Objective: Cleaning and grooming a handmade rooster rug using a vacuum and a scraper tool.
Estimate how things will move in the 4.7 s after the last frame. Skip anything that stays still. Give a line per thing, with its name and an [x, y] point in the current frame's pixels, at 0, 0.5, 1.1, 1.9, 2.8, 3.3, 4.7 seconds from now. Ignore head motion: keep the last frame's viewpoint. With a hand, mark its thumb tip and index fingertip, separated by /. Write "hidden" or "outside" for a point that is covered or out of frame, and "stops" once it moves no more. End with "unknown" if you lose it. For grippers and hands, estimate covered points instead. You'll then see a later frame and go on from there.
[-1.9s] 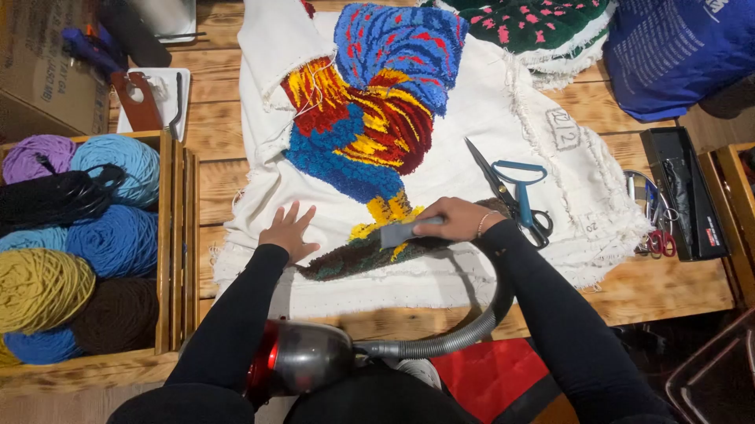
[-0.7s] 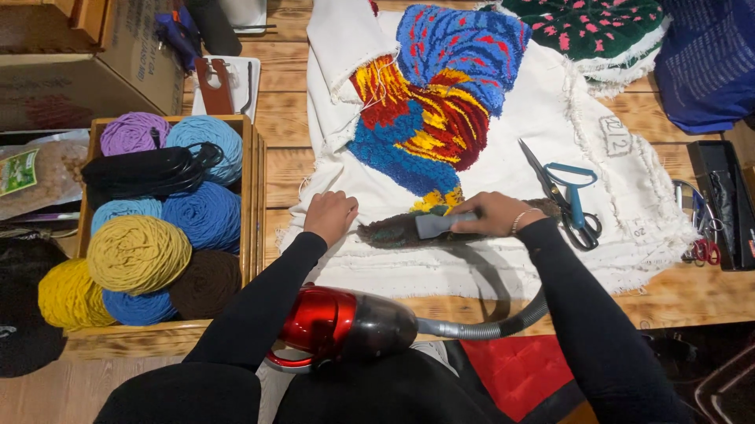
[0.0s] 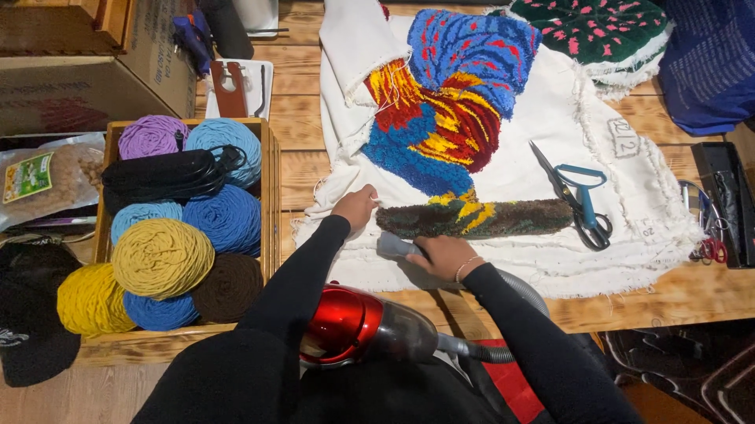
rooster rug on white cloth: [478, 159] [484, 164] [486, 166] [485, 171] [481, 169] [483, 167] [494, 162]
left hand: [375, 204]/[373, 197] [348, 258]/[376, 201] [345, 263]/[374, 203] [325, 240]/[336, 228] [317, 245]/[315, 241] [320, 243]/[319, 237] [401, 267]/[410, 256]
right hand: [408, 257]/[417, 244] [401, 252]/[414, 247] [402, 267]/[411, 255] [354, 265]/[363, 258] [356, 263]/[367, 256] [400, 271]/[404, 260] [491, 282]/[491, 275]

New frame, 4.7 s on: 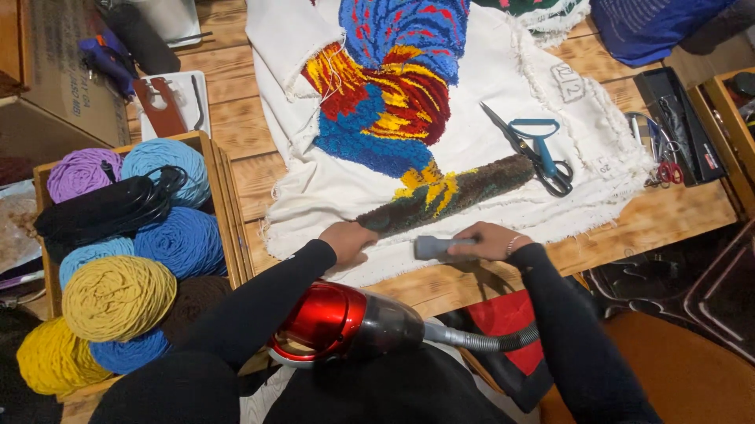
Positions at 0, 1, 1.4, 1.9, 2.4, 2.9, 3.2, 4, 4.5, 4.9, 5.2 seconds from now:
red handheld vacuum with gray hose: [357, 324] [362, 331] [350, 325] [354, 315] [351, 305] [337, 269] [292, 214] [274, 216] stops
rooster rug on white cloth: [431, 135] [443, 146] [443, 137] [443, 137] [443, 137] [443, 137] [443, 137] [436, 141] [440, 145] [444, 144] [443, 135]
left hand: [364, 257]/[371, 244] [359, 260]/[371, 216] [389, 264]/[360, 256] [313, 361]/[287, 354] [345, 352]/[320, 344] [312, 284]/[306, 303] [287, 227]/[286, 246] [352, 269]/[351, 247] [348, 297]/[347, 294] [391, 248]/[366, 255] [409, 206]/[387, 190]
right hand: [451, 252]/[452, 245] [604, 239]/[596, 256] [563, 206]/[560, 214] [537, 136]/[542, 141] [552, 58]/[557, 61] [596, 8]/[602, 12] [519, 22]/[506, 26] [459, 246]/[455, 231] [471, 276]/[476, 269] [442, 232]/[449, 234] [407, 173]/[417, 144]

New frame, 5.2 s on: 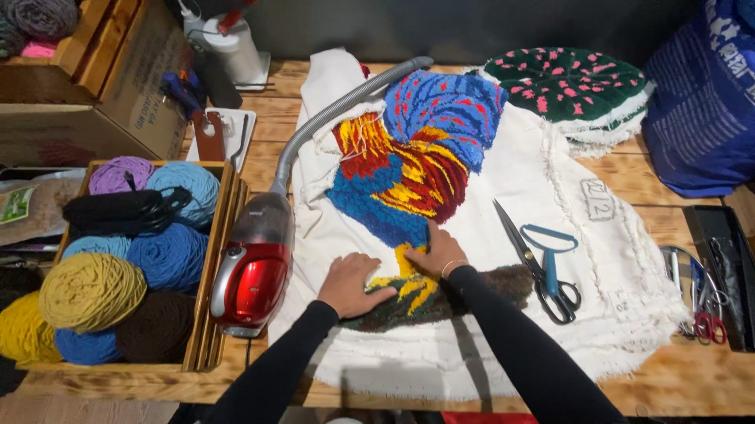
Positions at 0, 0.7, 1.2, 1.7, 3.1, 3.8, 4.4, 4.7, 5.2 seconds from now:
blue scraper tool: [550, 251] [550, 251] [550, 251] [550, 251] [567, 204] [551, 204] [551, 204] [552, 204] [521, 243]
large black scissors: [533, 264] [533, 264] [533, 264] [533, 264] [533, 264] [554, 267] [613, 288] [617, 294] [617, 294]
left hand: [392, 290]/[377, 265] [400, 289]/[385, 254] [397, 290]/[382, 255] [416, 305]/[434, 287] [481, 304]/[494, 282] [500, 304]/[495, 281] [507, 297]/[519, 272] stops
right hand: [407, 250]/[427, 222] [402, 228]/[405, 198] [446, 356]/[449, 322] [467, 373]/[466, 368] [568, 233]/[579, 225] [549, 278]/[561, 271] [600, 294]/[618, 299] [560, 229]/[579, 216] [520, 262]/[525, 258]

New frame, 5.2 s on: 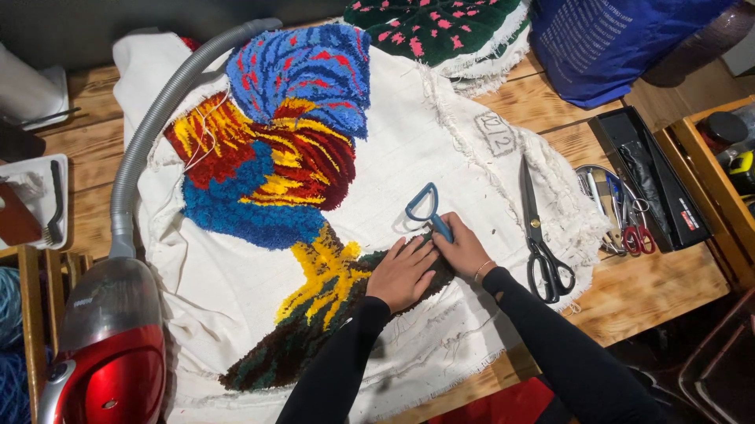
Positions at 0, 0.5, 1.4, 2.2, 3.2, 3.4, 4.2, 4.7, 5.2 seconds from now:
blue scraper tool: [431, 213] [412, 225] [410, 267] [390, 285] [381, 281] [444, 253] [392, 277] [412, 267] [435, 250]
left hand: [432, 274]/[436, 249] [357, 295]/[323, 255] [365, 330]/[327, 255] stops
right hand: [436, 233]/[441, 226] [424, 240]/[428, 232] [422, 268]/[431, 255] [413, 278]/[422, 269] [399, 277]/[404, 270] [466, 245]/[467, 240] [404, 269]/[417, 260] [425, 259]/[438, 251] [446, 242]/[460, 237]

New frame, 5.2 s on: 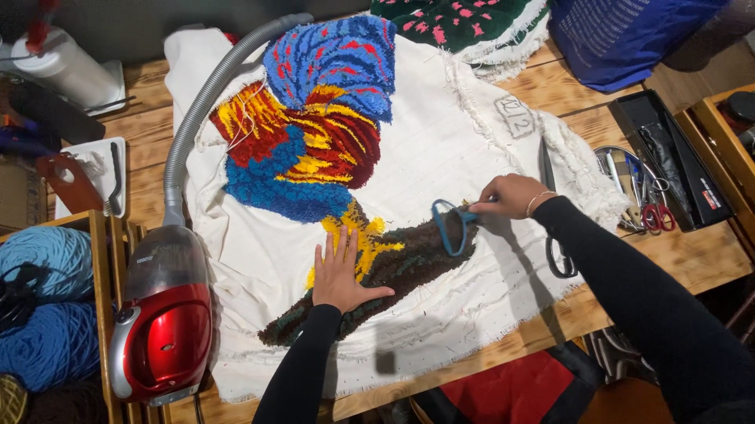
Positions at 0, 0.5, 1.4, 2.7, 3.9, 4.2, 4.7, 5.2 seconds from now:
red handheld vacuum with gray hose: [163, 307] [163, 307] [163, 307] [163, 307] [163, 307] [171, 313] [172, 309] [151, 336]
blue scraper tool: [458, 221] [488, 209] [459, 236] [428, 235] [309, 280] [313, 264] [315, 264] [320, 255]
left hand: [394, 297]/[352, 231] [394, 297]/[351, 232] [385, 277]/[361, 237] [311, 362]/[259, 346] [215, 374]/[189, 370] [169, 330]/[154, 342] [163, 329]/[150, 349] [138, 353]/[114, 361]
right hand: [468, 215]/[481, 211] [495, 203]/[511, 197] [471, 234]/[480, 228] [446, 234]/[453, 231] [328, 292]/[336, 284] [329, 281]/[340, 281] [323, 285]/[346, 280] [328, 267]/[347, 257]

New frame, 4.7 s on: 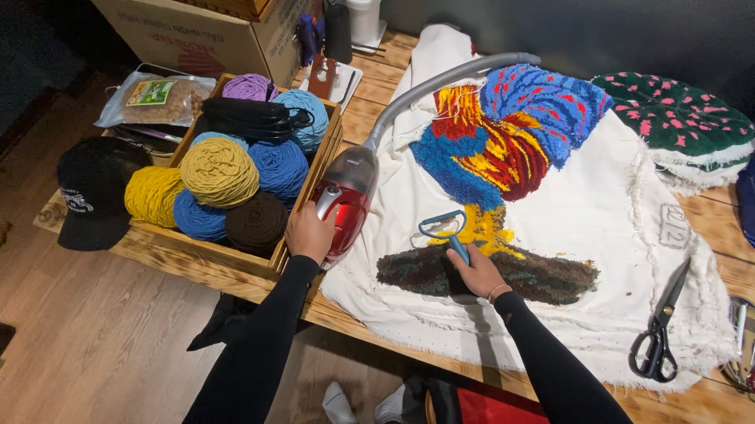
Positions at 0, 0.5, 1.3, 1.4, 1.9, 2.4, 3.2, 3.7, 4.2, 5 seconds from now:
red handheld vacuum with gray hose: [344, 200] [336, 206] [339, 216] [339, 216] [339, 216] [339, 216] [339, 216] [339, 216] [339, 216] hidden
blue scraper tool: [449, 234] [459, 229] [483, 239] stops
wooden crate of yarn balls: [239, 174] [239, 174] [239, 174] [290, 182] [294, 182] [290, 174] [476, 167] outside outside outside
left hand: [337, 208]/[317, 217] [330, 210]/[309, 206] [177, 227]/[169, 216] [175, 235]/[170, 222] [184, 238]/[178, 221] [163, 228]/[162, 206] [278, 243]/[284, 197] outside/[506, 377] outside outside
right hand: [449, 253]/[463, 263] [462, 242]/[478, 244] [264, 273]/[264, 288] [267, 261]/[256, 276] [270, 253]/[266, 257] [252, 254]/[249, 257] [413, 312]/[394, 296] outside outside outside

